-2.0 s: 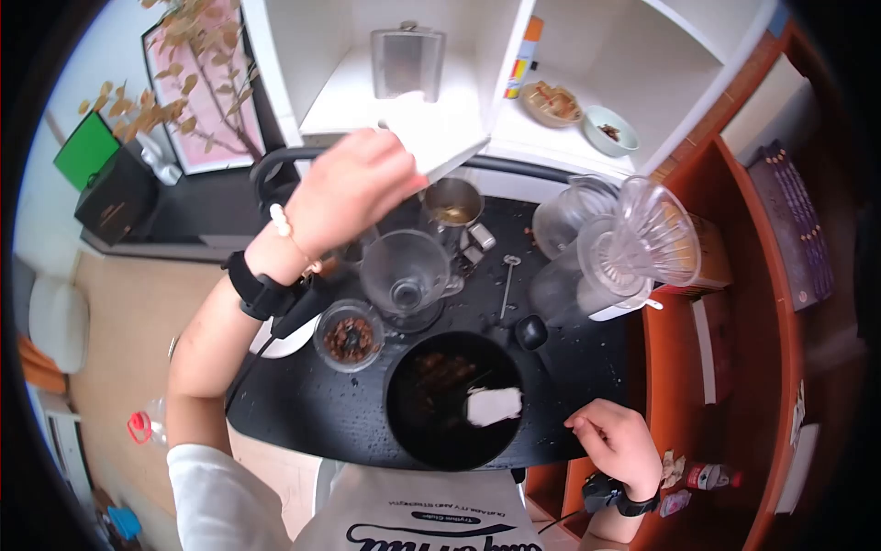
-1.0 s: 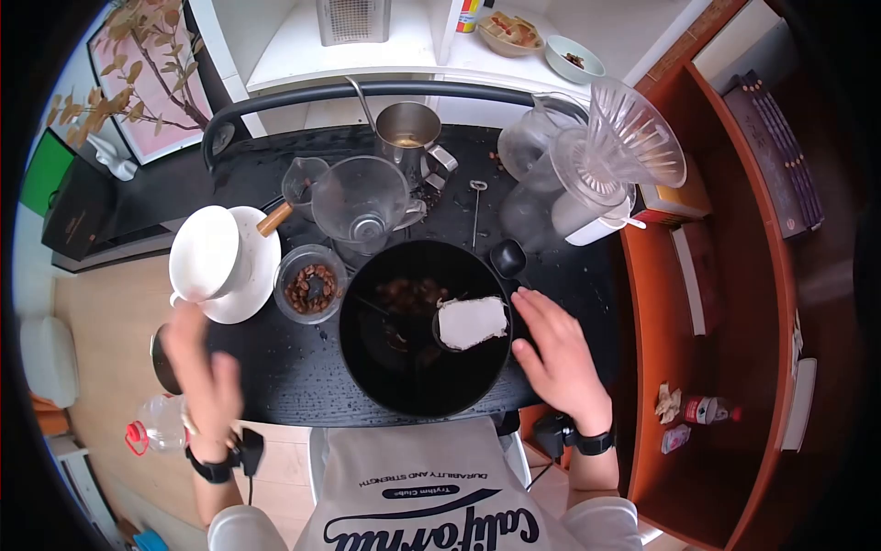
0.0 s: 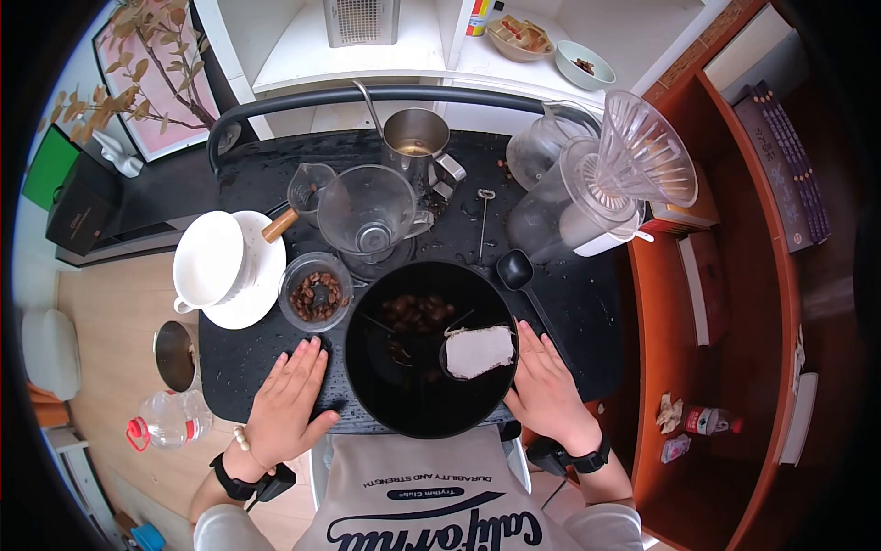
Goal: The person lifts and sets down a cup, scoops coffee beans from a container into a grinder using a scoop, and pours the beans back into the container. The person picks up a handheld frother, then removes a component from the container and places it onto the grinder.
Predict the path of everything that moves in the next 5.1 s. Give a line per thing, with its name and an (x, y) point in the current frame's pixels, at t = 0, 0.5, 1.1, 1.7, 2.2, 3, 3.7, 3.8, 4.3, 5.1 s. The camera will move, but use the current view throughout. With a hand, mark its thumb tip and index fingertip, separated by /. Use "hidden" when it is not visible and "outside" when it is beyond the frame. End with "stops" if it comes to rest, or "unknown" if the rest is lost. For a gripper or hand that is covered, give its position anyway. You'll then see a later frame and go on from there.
clear plastic coffee bean container: (317, 292) (317, 292) (317, 292) (317, 292) (308, 292) (350, 166) (248, 268) (261, 291) (320, 319) (306, 310)
black long-handled scoop: (522, 280) (522, 280) (522, 280) (522, 269) (564, 200) (406, 192) (538, 323) (534, 347) (560, 341) (534, 301)
left hand: (333, 416)/(320, 358) (368, 423)/(312, 262) (322, 392)/(297, 290) (327, 345)/(296, 254) (322, 334)/(275, 254) (348, 242)/(319, 94) (277, 344)/(234, 203) (287, 361)/(248, 234) (339, 364)/(303, 282) (372, 426)/(339, 299)

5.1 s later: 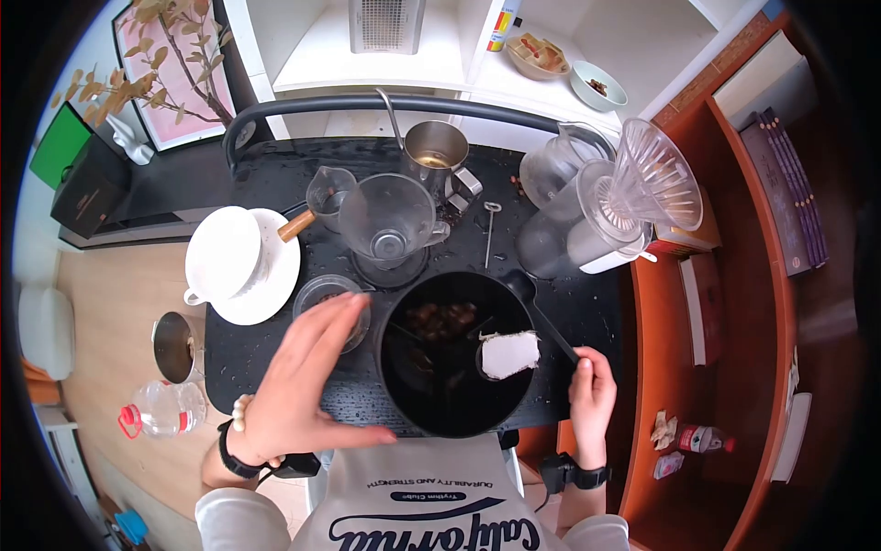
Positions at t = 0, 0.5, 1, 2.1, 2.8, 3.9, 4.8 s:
black long-handled scoop: (540, 314) (524, 276) stops
black coffee grinder hopper: (456, 353) (446, 354) (444, 354) (411, 355) (420, 357) (420, 361) (457, 364)
black grinder crank piece with white tape: (509, 354) (509, 354) (509, 354) hidden (456, 378) (452, 368) (467, 360)
left hand: (383, 426)/(361, 301) (417, 401)/(422, 307) (416, 396)/(418, 310) (441, 384)/(458, 335) (455, 402)/(483, 331) (435, 399)/(459, 339) (437, 404)/(459, 316)
right hand: (581, 360)/(573, 353) (450, 394)/(451, 312) (444, 395)/(436, 322) (443, 328)/(472, 345) (412, 375)/(470, 338) (426, 339)/(478, 324) (513, 478)/(469, 269)

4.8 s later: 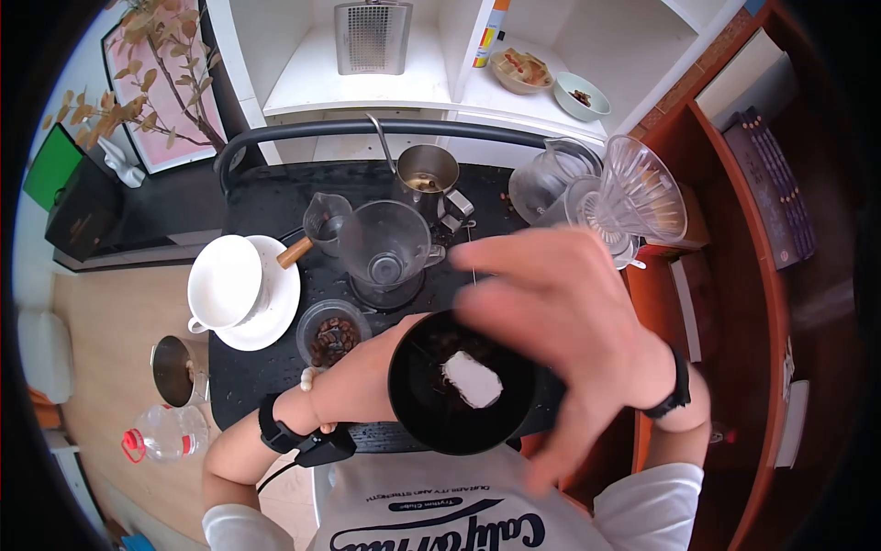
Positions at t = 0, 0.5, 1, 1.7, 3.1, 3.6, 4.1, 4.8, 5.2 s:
black coffee grinder hopper: (461, 382) (465, 378) (471, 340) (555, 366) (611, 347) (484, 374) (458, 365) stops
glass grinder jar: hidden hidden (400, 373) (442, 419) (383, 312) (408, 364) (401, 364) (391, 363) (391, 363)
black grinder crank piece with white tape: (472, 379) (472, 379) (485, 311) (644, 325) (723, 329) (512, 373) (473, 361) stops
left hand: (443, 419)/(459, 335) (429, 404)/(442, 329) (432, 420)/(452, 329) (448, 469)/(474, 366) (379, 369)/(365, 247) (445, 407)/(422, 323) (426, 442)/(378, 315) (248, 220)/(274, 226) (259, 207)/(279, 225)
right hand: (519, 482)/(470, 299) (452, 443)/(492, 303) (495, 408)/(483, 255) (564, 275)/(483, 273) (637, 308)/(617, 259) (472, 463)/(545, 300) (488, 232)/(505, 188) (476, 211)/(476, 219) (467, 218)/(477, 213)

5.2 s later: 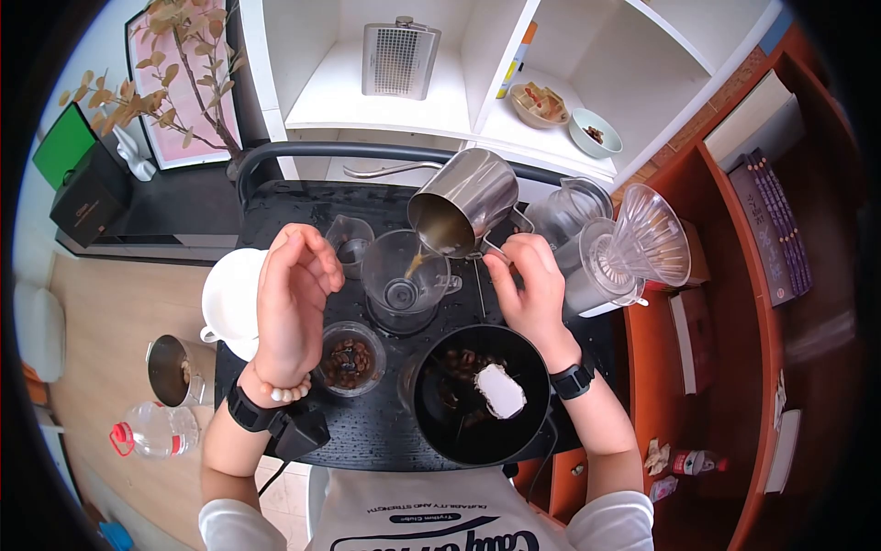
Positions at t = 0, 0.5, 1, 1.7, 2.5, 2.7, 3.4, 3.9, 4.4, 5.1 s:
steel gooseneck kettle: (464, 201) (455, 208) (449, 211) stops
clear glass cup with handle: (406, 273) (406, 273) (406, 273) (406, 273) (406, 273) (407, 273) (407, 272) (302, 184) (195, 248) (193, 229)
black handheld frother: (482, 303) (482, 303) (482, 303) (482, 303) (490, 252) (463, 229) (566, 260) (639, 314) (622, 314) (615, 308)
left hand: (294, 230)/(313, 249) (293, 274)/(312, 286) (322, 307)/(328, 296) (332, 329)/(336, 324) (391, 328)/(386, 224) (403, 322)/(394, 214) (401, 322)/(392, 229) (302, 245)/(271, 136) (198, 289)/(175, 201) (184, 274)/(204, 219)
right hand: (490, 255)/(499, 251) (500, 226)/(489, 240) (518, 291)/(513, 263) (513, 378)/(490, 366) (482, 269)/(494, 231) (445, 249)/(458, 217) (587, 271)/(603, 225) (698, 350)/(691, 283) (673, 344)/(668, 284) (663, 333)/(662, 277)

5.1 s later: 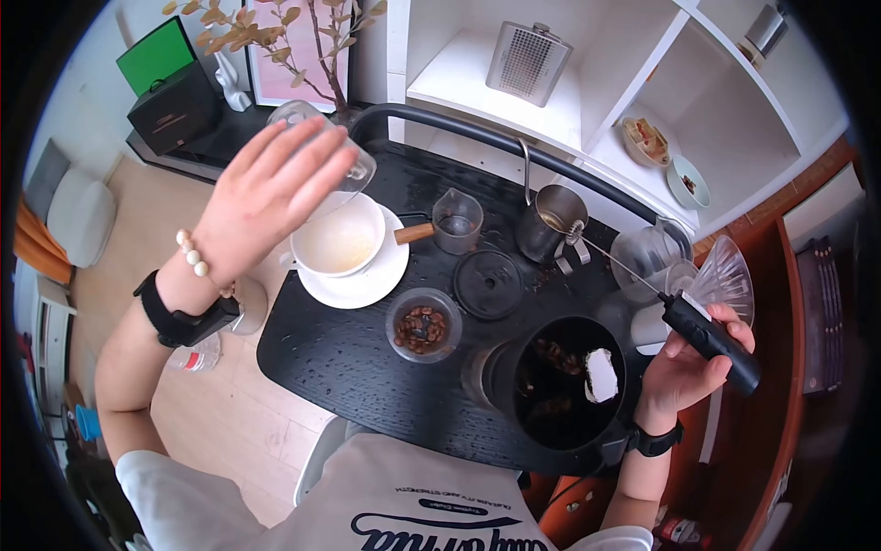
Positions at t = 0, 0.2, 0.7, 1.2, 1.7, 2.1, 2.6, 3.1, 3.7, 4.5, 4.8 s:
clear plastic coffee bean container: (424, 325) (424, 325) (424, 325) (424, 325) (424, 325) (424, 325) (424, 325) (424, 325) (428, 329) (510, 353) (520, 355)
black coffee grinder hopper: (562, 382) (562, 382) (562, 382) (562, 382) (564, 383) (562, 383) (563, 378) (626, 343) (617, 349) (663, 322) (684, 326)
black grinder crank piece with white tape: (600, 375) (600, 375) (600, 375) (600, 375) (600, 375) (593, 377) (587, 370) (710, 333) (629, 353) (569, 342) (574, 349)
clear glass cup with handle: (324, 149) (371, 167) (519, 242) (516, 264) (524, 262) stops
black handheld frother: (699, 332) (702, 338) (658, 378) (582, 300) (576, 300) (576, 300) (576, 300) (576, 300) hidden hidden hidden
left hand: (295, 191)/(345, 141) (347, 221)/(363, 99) (507, 294)/(517, 192) (495, 312)/(516, 211) (405, 336)/(394, 329) (404, 380)/(417, 316) (415, 395)/(430, 305) (411, 384)/(425, 290) (423, 374)/(438, 271) (500, 411)/(512, 265) (513, 418)/(527, 277)
right hand: (727, 367)/(733, 321) (730, 376)/(737, 329) (623, 414)/(669, 391) (554, 395)/(555, 364) (577, 397)/(580, 366) (580, 418)/(594, 383) (507, 436)/(561, 332) (542, 430)/(607, 317) (574, 403)/(660, 323) (595, 357)/(591, 380) (612, 351)/(612, 403)

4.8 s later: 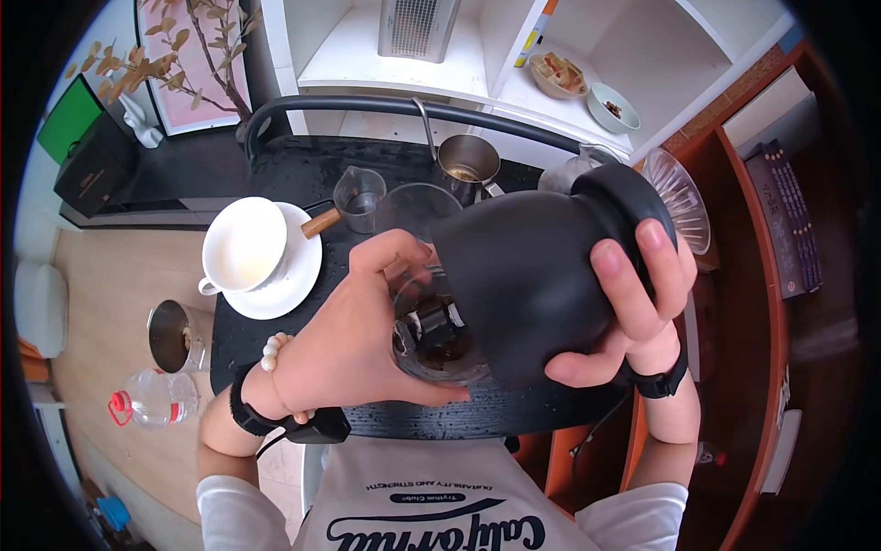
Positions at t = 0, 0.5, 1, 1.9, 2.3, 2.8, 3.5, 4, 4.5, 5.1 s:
clear plastic coffee bean container: (438, 328) (442, 335) (448, 336) (349, 330) (359, 328) stops
black coffee grinder hopper: (544, 278) (558, 287) (563, 280) hidden hidden hidden (457, 298) (359, 289) (365, 293) (491, 291)
black grinder crank piece with white tape: (436, 325) (439, 341) (447, 341) (343, 342) (349, 336) (353, 340) (310, 302) (241, 293) (240, 293) (257, 301)
left hand: (452, 397)/(418, 241) (459, 391)/(438, 253) (460, 409)/(439, 242) (366, 384)/(323, 303) (371, 374)/(355, 307) (339, 344)/(357, 329) (306, 312)/(306, 300) (232, 305)/(230, 283) (234, 308)/(230, 284) (248, 317)/(246, 295)
right hand: (538, 303)/(537, 372) (557, 262)/(542, 400) (556, 248)/(560, 396) unknown

